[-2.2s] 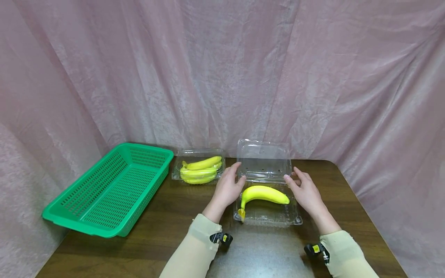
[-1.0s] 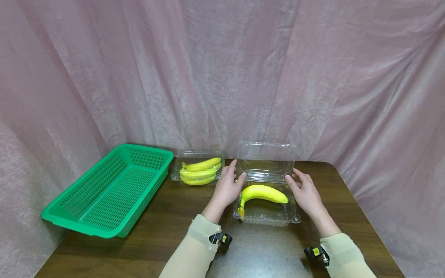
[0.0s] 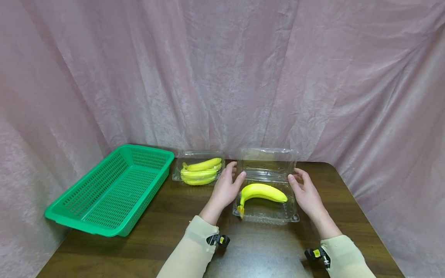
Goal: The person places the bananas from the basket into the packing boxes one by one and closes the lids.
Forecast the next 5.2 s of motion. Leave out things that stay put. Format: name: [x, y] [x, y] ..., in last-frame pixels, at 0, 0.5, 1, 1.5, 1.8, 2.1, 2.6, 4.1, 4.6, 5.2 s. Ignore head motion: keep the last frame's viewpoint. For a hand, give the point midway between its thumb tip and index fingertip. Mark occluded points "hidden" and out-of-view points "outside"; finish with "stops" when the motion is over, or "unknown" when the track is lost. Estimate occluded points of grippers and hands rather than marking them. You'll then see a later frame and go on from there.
left hand: [238, 167] [238, 169] [237, 170] [239, 173] [238, 173] [238, 173] [240, 177] [242, 188] [240, 189] [235, 189]
right hand: [290, 171] [290, 172] [290, 175] [292, 178] [293, 180] [294, 182] [295, 186] [287, 190] stops

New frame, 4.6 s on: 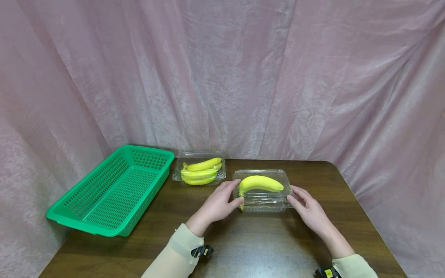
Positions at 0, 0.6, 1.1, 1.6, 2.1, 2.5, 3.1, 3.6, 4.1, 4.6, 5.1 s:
left hand: [240, 188] [235, 189] [235, 191] [233, 190] [234, 198] stops
right hand: [286, 190] [288, 190] [289, 192] [289, 197] [292, 205] [292, 206] [290, 204] [289, 204] [289, 205] [289, 204] [288, 201]

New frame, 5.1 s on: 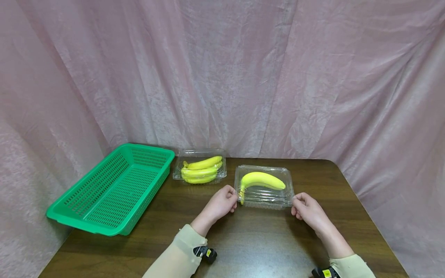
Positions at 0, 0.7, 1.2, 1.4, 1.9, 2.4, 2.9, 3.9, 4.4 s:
clear plastic clamshell box with one banana: [264, 187] [263, 186] [263, 186] [263, 187] [263, 187] [263, 186] [263, 186] [261, 182] [260, 178]
left hand: [234, 197] [232, 185] [239, 186] [241, 189] [244, 195] [247, 199] [246, 199] [245, 194] [244, 190]
right hand: [289, 200] [290, 194] [287, 193] [286, 194] [282, 199] [276, 203] [274, 203] [272, 196] [271, 191]

